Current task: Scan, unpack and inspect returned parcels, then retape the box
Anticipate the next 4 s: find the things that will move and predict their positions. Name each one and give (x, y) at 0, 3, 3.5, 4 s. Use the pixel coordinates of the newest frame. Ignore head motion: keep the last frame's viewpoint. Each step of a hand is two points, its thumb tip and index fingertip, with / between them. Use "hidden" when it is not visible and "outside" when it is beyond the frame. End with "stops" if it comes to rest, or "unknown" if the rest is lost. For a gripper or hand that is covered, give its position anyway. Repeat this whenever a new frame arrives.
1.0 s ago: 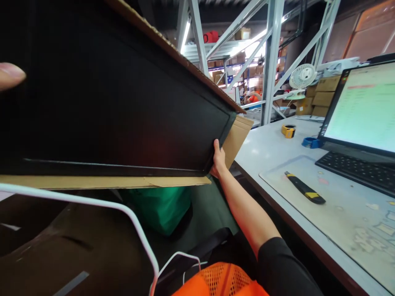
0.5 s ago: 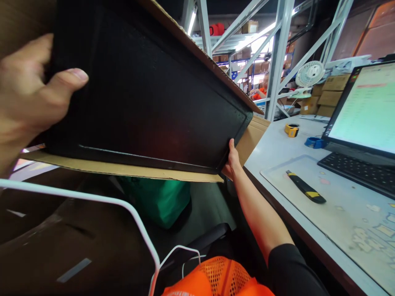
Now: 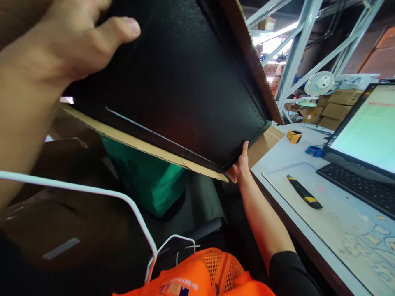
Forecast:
black foam delivery box: (173, 90) (261, 102) (250, 79) (169, 176)
TOPN printed cardboard box: (164, 82) (101, 84) stops
left hand: (138, 30)/(138, 14) (173, 127)/(175, 121) (187, 141)/(187, 129) (168, 137)/(175, 123)

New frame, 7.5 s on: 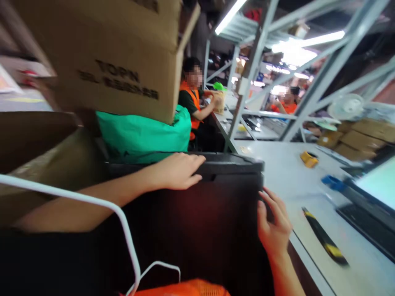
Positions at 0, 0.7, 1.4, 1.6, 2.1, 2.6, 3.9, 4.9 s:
black foam delivery box: (191, 222) (196, 203) (194, 203) (194, 203) (194, 203) (192, 198) (204, 211) (201, 207)
right hand: (260, 202)/(258, 192) (247, 169)/(249, 165) (245, 169)/(248, 164) (245, 169)/(248, 164) (245, 169)/(248, 164) (245, 169)/(247, 164) (255, 166)/(256, 165) (254, 169)/(254, 166)

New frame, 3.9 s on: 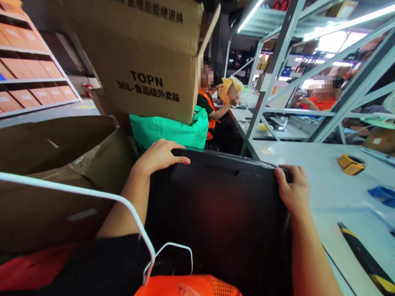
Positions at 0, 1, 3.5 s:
black foam delivery box: (219, 214) (216, 209) (347, 74)
left hand: (191, 162)/(186, 151) (193, 157)/(186, 147) (272, 65)/(265, 54)
right hand: (277, 171)/(278, 170) (276, 174)/(276, 171) outside

